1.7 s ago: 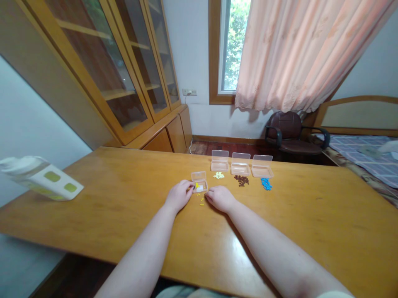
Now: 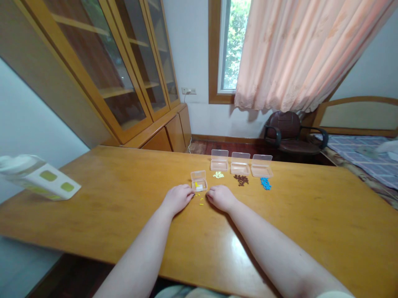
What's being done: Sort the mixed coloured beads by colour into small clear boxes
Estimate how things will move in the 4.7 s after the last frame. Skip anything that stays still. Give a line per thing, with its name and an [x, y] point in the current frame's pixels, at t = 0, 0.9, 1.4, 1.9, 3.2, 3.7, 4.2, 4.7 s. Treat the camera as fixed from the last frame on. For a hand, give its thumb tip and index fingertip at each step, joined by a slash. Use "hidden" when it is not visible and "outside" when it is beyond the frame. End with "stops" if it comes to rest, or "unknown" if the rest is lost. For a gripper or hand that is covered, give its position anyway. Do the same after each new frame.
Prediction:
right hand: [208, 196]/[210, 198] [208, 195]/[209, 196] [208, 189]/[209, 190] [205, 197]/[204, 196] [206, 189]/[205, 188] [202, 201]/[202, 202] [202, 200]/[204, 202] [205, 187]/[205, 187]

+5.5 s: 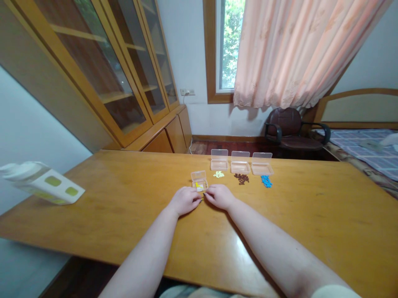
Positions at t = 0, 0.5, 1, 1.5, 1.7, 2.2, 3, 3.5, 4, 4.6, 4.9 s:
small clear hinged box: [199, 182] [199, 182] [200, 184] [198, 178] [191, 171] [186, 169] stops
larger clear hinged box: [219, 161] [219, 161] [219, 161] [219, 161] [219, 161] [219, 161] [219, 161] [218, 165] [221, 171] [224, 182] [223, 180]
pile of pale yellow beads: [218, 174] [218, 174] [218, 174] [218, 174] [218, 174] [218, 174] [218, 174] [217, 177] [220, 185] [223, 197] [223, 198]
left hand: [200, 199]/[200, 201] [197, 188]/[190, 172] [200, 194]/[190, 170] [198, 184]/[193, 170] [193, 177]/[189, 167] [187, 174]/[178, 160] [211, 176]/[216, 166] [208, 180]/[213, 170] [214, 192]/[216, 180] [218, 205]/[218, 190] [217, 200]/[216, 186]
right hand: [205, 195]/[206, 197] [206, 191]/[205, 190] [206, 193]/[207, 173] [208, 191]/[209, 174] [211, 190]/[212, 174] [219, 181]/[223, 169] [216, 178]/[223, 167] [222, 179]/[221, 172] [230, 190]/[226, 181] [229, 205]/[231, 187] [227, 201]/[229, 183]

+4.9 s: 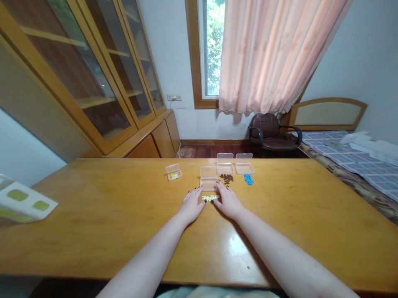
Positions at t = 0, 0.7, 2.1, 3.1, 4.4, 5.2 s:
left hand: [204, 201]/[203, 187] [201, 198]/[204, 197] [201, 198]/[206, 197] [199, 197]/[200, 199] [201, 187]/[203, 186] [201, 198]/[202, 199]
right hand: [214, 200]/[215, 184] [221, 194]/[218, 194] [222, 190]/[219, 187] [220, 197]/[219, 199] [216, 195]/[216, 196] [218, 186]/[218, 188]

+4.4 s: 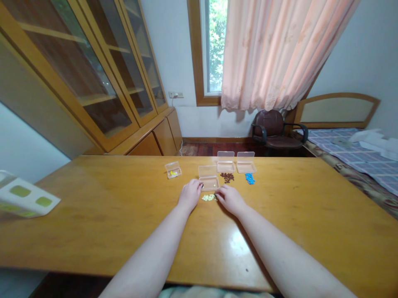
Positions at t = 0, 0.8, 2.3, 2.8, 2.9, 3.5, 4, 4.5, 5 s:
left hand: [201, 186]/[203, 185] [201, 197]/[202, 199] [200, 188]/[202, 187] [202, 197]/[206, 198] [202, 197]/[205, 197] [202, 198]/[206, 197] [201, 197]/[203, 198] stops
right hand: [216, 194]/[216, 196] [219, 185]/[218, 187] [218, 197]/[216, 198] [218, 191]/[218, 194] [218, 190]/[218, 192] [219, 196]/[216, 195] [219, 197]/[217, 198] [219, 188]/[217, 187] [216, 199]/[213, 199]

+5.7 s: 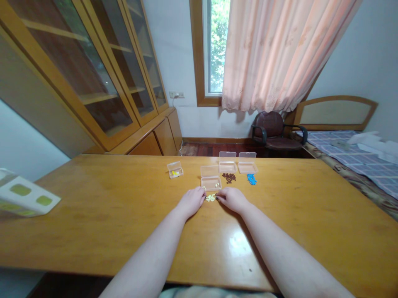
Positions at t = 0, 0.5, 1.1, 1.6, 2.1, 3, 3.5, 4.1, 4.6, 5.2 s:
left hand: [204, 196]/[204, 197] [204, 190]/[206, 186] [204, 196]/[208, 196] [204, 197]/[209, 196] [203, 196]/[204, 197] [205, 197]/[208, 196] [207, 199]/[208, 199] [207, 197]/[207, 199] [206, 193]/[206, 193] [202, 189]/[204, 187]
right hand: [218, 198]/[216, 198] [217, 198]/[217, 200] [218, 199]/[217, 200] [220, 186]/[219, 185] [216, 197]/[211, 195] [218, 197]/[217, 198] [218, 196]/[218, 199] [219, 186]/[217, 184] [214, 200]/[216, 203] [216, 195]/[216, 195]

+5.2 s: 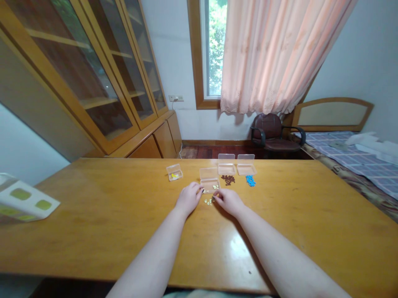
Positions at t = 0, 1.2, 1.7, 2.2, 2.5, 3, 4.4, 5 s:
left hand: [202, 191]/[204, 189] [204, 194]/[204, 196] [202, 189]/[204, 189] [204, 198]/[207, 198] [204, 198]/[205, 199] [202, 194]/[203, 195] [207, 197]/[209, 196] [212, 202]/[212, 202]
right hand: [216, 197]/[215, 198] [221, 200]/[219, 201] [220, 200]/[219, 201] [220, 189]/[219, 189] [221, 191]/[219, 191] [220, 200]/[219, 203] [223, 204]/[222, 206] [222, 204]/[219, 205]

